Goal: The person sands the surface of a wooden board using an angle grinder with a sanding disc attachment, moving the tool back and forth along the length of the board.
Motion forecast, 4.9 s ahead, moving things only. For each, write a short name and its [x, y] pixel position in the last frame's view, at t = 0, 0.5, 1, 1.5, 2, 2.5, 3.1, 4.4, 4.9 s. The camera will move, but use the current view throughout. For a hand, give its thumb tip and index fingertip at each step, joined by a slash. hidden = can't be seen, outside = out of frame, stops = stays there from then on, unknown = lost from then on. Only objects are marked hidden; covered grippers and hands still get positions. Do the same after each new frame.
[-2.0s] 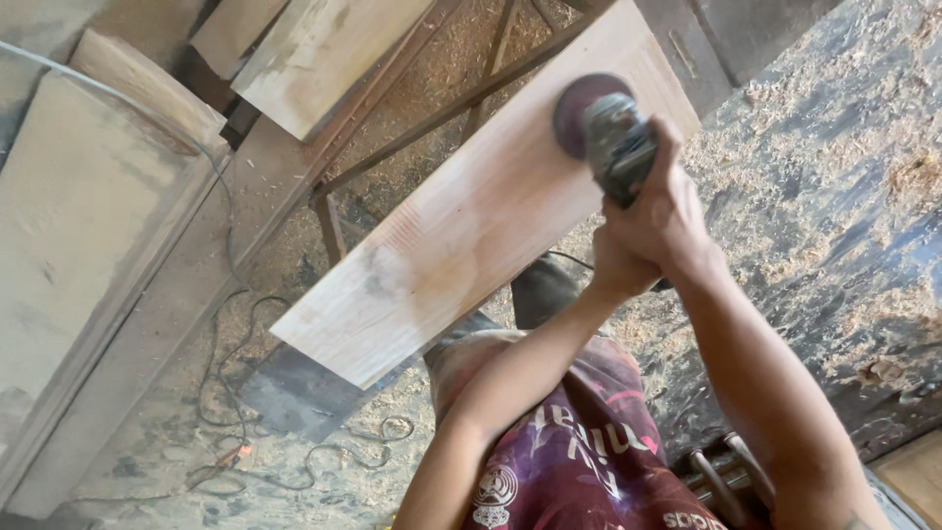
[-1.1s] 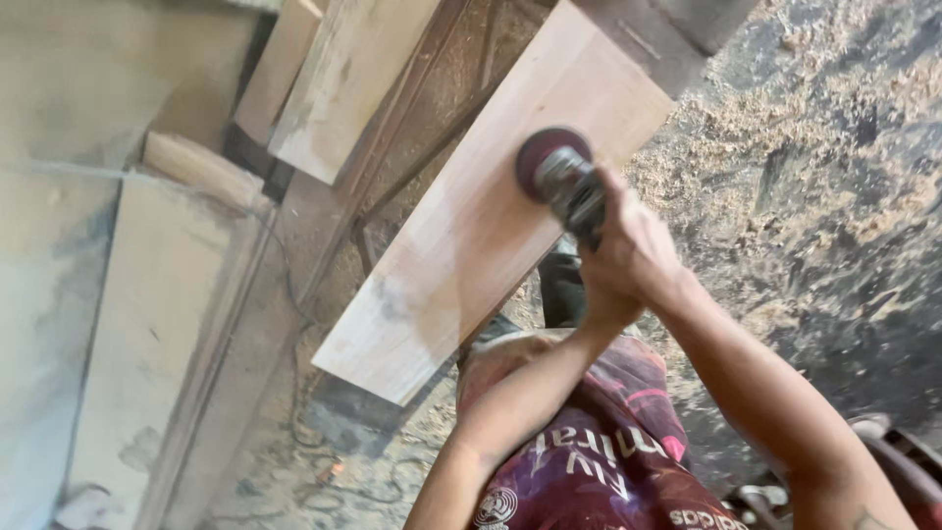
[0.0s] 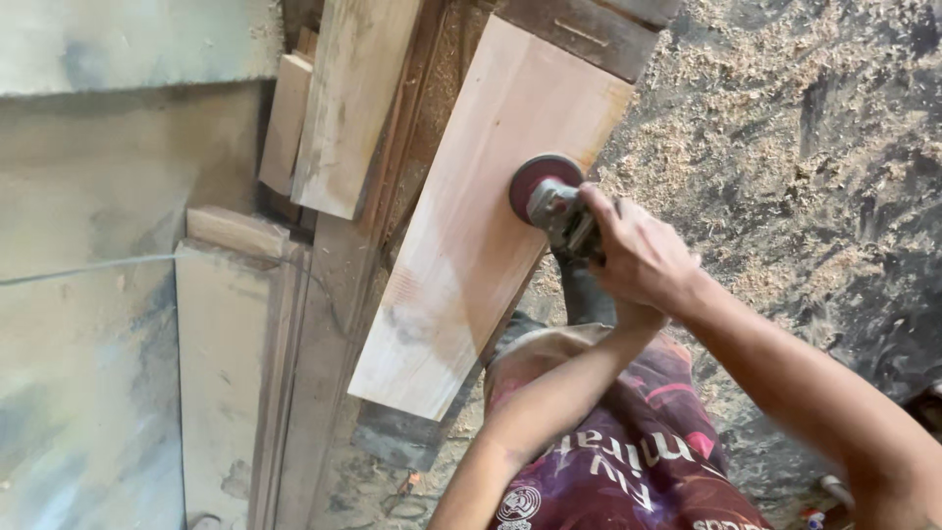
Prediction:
angle grinder with sanding disc: [564, 215] [669, 103] [601, 196] [684, 94] [617, 184] [612, 172] [678, 82] [570, 96] [430, 257]
left hand: [666, 257]/[644, 225] [723, 224]/[696, 193] [698, 269]/[670, 233] [726, 211]/[709, 185] [709, 265]/[688, 232] [703, 259]/[681, 229] [719, 207]/[691, 177] [639, 207]/[618, 187] [518, 307]/[467, 268]
right hand: [600, 254]/[589, 180] [667, 157]/[713, 79] [630, 241]/[644, 166] [690, 146]/[737, 64] [645, 229]/[658, 157] [646, 206]/[645, 151] [668, 134]/[719, 61] [560, 153]/[576, 76] [446, 296]/[425, 242]

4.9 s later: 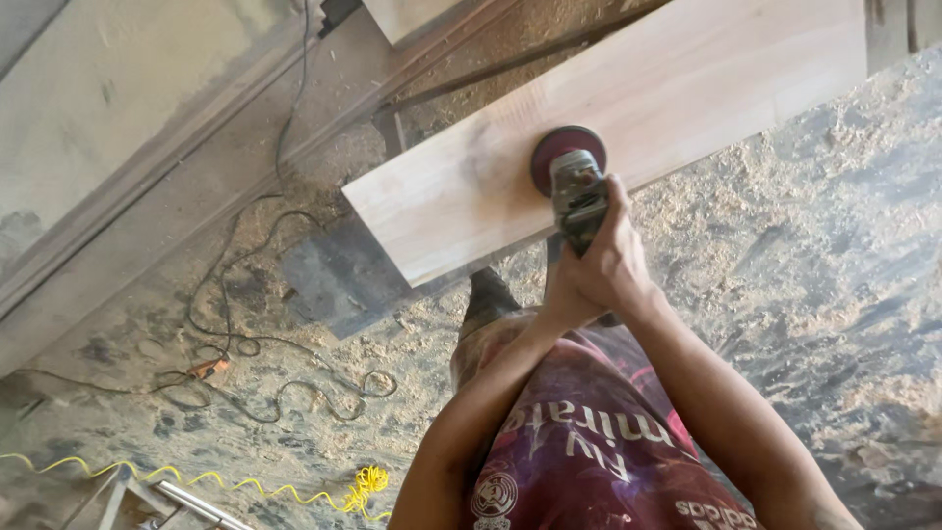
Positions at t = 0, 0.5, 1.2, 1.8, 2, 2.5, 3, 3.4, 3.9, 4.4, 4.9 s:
angle grinder with sanding disc: [578, 194] [551, 208] [735, 148] [651, 159] [546, 203] [417, 255] [468, 245] [551, 209] [508, 222] [420, 269] [627, 181]
left hand: [626, 291]/[591, 228] [626, 290]/[597, 237] [758, 266]/[737, 235] [684, 275]/[667, 236] [614, 292]/[598, 254] [503, 314]/[470, 275] [553, 308]/[522, 267] [614, 297]/[595, 255] [578, 309]/[558, 268] [529, 306]/[500, 270] [671, 296]/[653, 244]
right hand: [569, 241]/[620, 176] [553, 253]/[583, 187] [724, 190]/[786, 126] [637, 208]/[685, 145] [543, 252]/[565, 187] [429, 301]/[414, 238] [472, 290]/[466, 228] [547, 256]/[564, 195] [503, 269]/[514, 216] [435, 321]/[417, 253] [615, 234]/[660, 170]

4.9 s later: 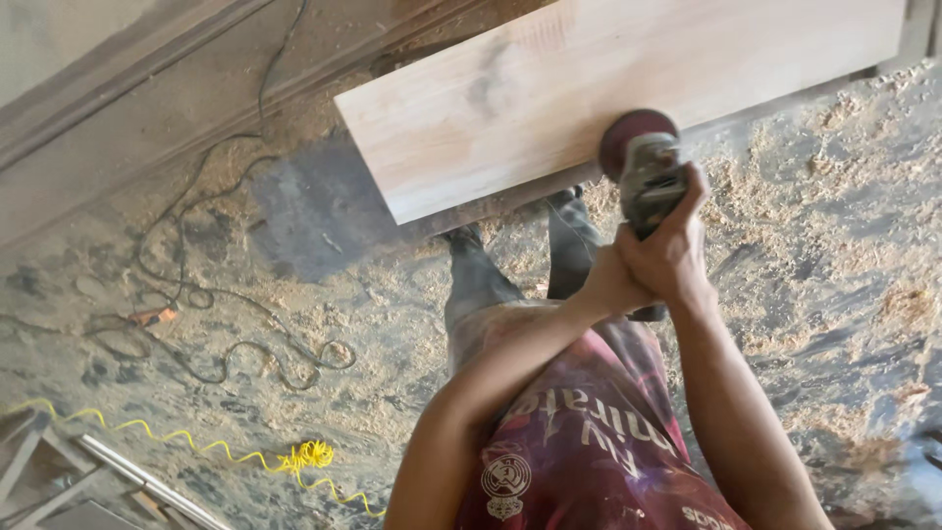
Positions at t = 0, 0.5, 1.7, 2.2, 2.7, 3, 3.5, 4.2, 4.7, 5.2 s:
angle grinder with sanding disc: [651, 177] [506, 177] [702, 145] [903, 95] [875, 216] [886, 215] [799, 181] [427, 172] [619, 119] [556, 107]
pale pinkish wooden board: [618, 85] [618, 85] [618, 85] [618, 85] [581, 92] [588, 98] [672, 77] [637, 70] stops
left hand: [675, 290]/[658, 243] [558, 275]/[541, 229] [724, 263]/[704, 224] [782, 226]/[754, 164] [648, 106]/outside [648, 119]/outside [509, 157]/[452, 121] [515, 243]/[493, 216] [663, 228]/[648, 205] [593, 222]/[576, 199]
right hand: [634, 225]/[695, 164] [503, 226]/[535, 161] [684, 190]/[751, 120] [847, 146]/outside [842, 234]/[917, 233] [845, 231]/outside [747, 212]/[860, 180] [433, 219]/[440, 141] [606, 166]/[661, 89] [542, 160]/[590, 86]

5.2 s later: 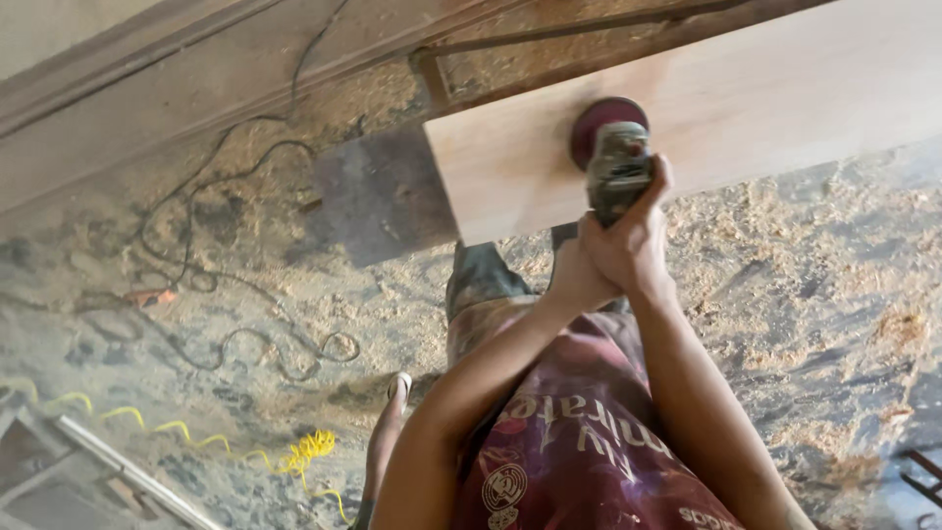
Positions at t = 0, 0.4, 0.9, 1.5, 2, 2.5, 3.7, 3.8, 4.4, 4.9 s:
angle grinder with sanding disc: [618, 166] [448, 197] [631, 182] [661, 158] [449, 177] [598, 168] [472, 163] [446, 169] [557, 153] [715, 117]
left hand: [637, 277]/[621, 252] [531, 280]/[507, 248] [665, 288]/[653, 265] [665, 275]/[650, 253] [529, 261]/[507, 233] [651, 274]/[634, 245] [528, 262]/[512, 234] [512, 258]/[491, 232] [614, 256]/[595, 223] [724, 242]/[706, 213]
right hand: [600, 217]/[660, 158] [451, 245]/[464, 174] [614, 231]/[673, 164] [639, 206]/[701, 147] [450, 226]/[466, 151] [589, 216]/[631, 142] [465, 214]/[494, 140] [441, 216]/[460, 142] [551, 203]/[596, 125] [695, 166]/[775, 94]

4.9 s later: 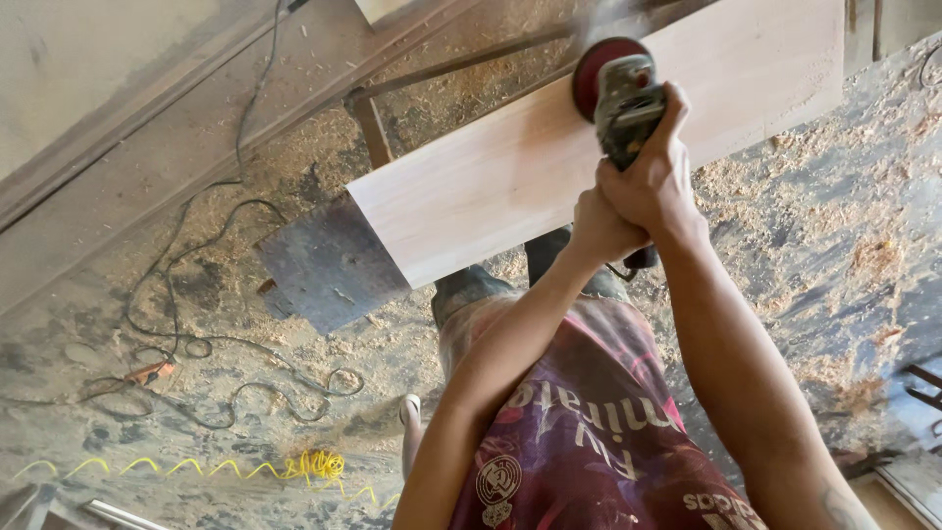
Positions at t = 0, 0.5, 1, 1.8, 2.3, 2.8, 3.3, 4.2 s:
angle grinder with sanding disc: [627, 106] [447, 154] [346, 202] [637, 115] [464, 220] [526, 218] [691, 164] [420, 227]
left hand: [661, 225]/[642, 198] [506, 253]/[486, 228] [454, 265]/[433, 242] [648, 234]/[627, 203] [539, 297]/[511, 260] [599, 301]/[560, 255] [676, 271]/[648, 228] [501, 305]/[461, 260]
right hand: [615, 158]/[673, 79] [443, 202]/[467, 130] [373, 252]/[358, 175] [616, 165]/[680, 101] [472, 273]/[493, 208] [531, 265]/[560, 197] [664, 207]/[737, 162] [425, 262]/[447, 225]

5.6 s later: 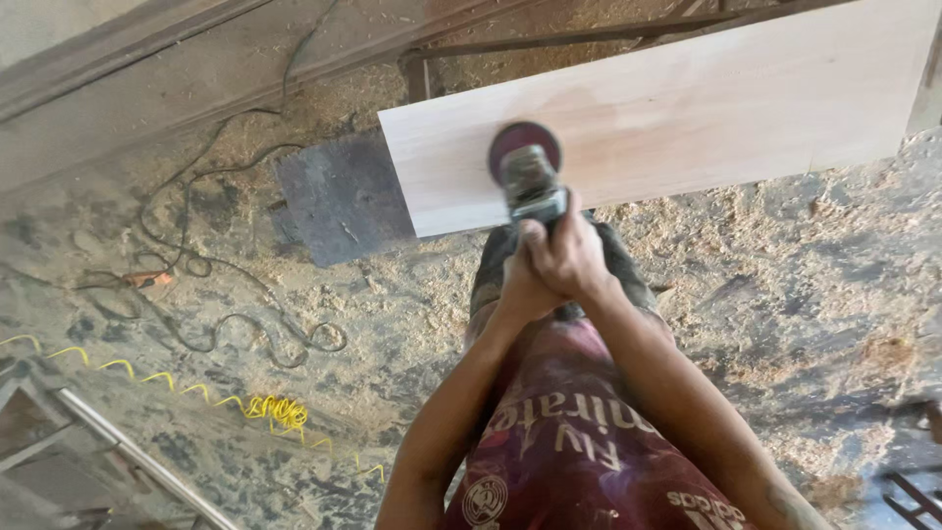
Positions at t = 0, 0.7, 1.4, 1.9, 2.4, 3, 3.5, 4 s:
angle grinder with sanding disc: [531, 183] [748, 143] [815, 143] [817, 189] [789, 233] [835, 264] [813, 264] [763, 246]
left hand: [578, 274]/[555, 233] [772, 257]/[724, 203] [794, 254]/[768, 194] [815, 289]/[789, 242] [781, 326]/[762, 281] [793, 349]/[779, 298] [801, 355]/[788, 302] [766, 329]/[754, 300]
right hand: [528, 220]/[558, 191] [751, 167]/[774, 148] [817, 172]/[812, 160] [821, 217]/[826, 205] [789, 261]/[793, 253] [846, 284]/[836, 283] [823, 285]/[825, 280] [773, 273]/[789, 260]

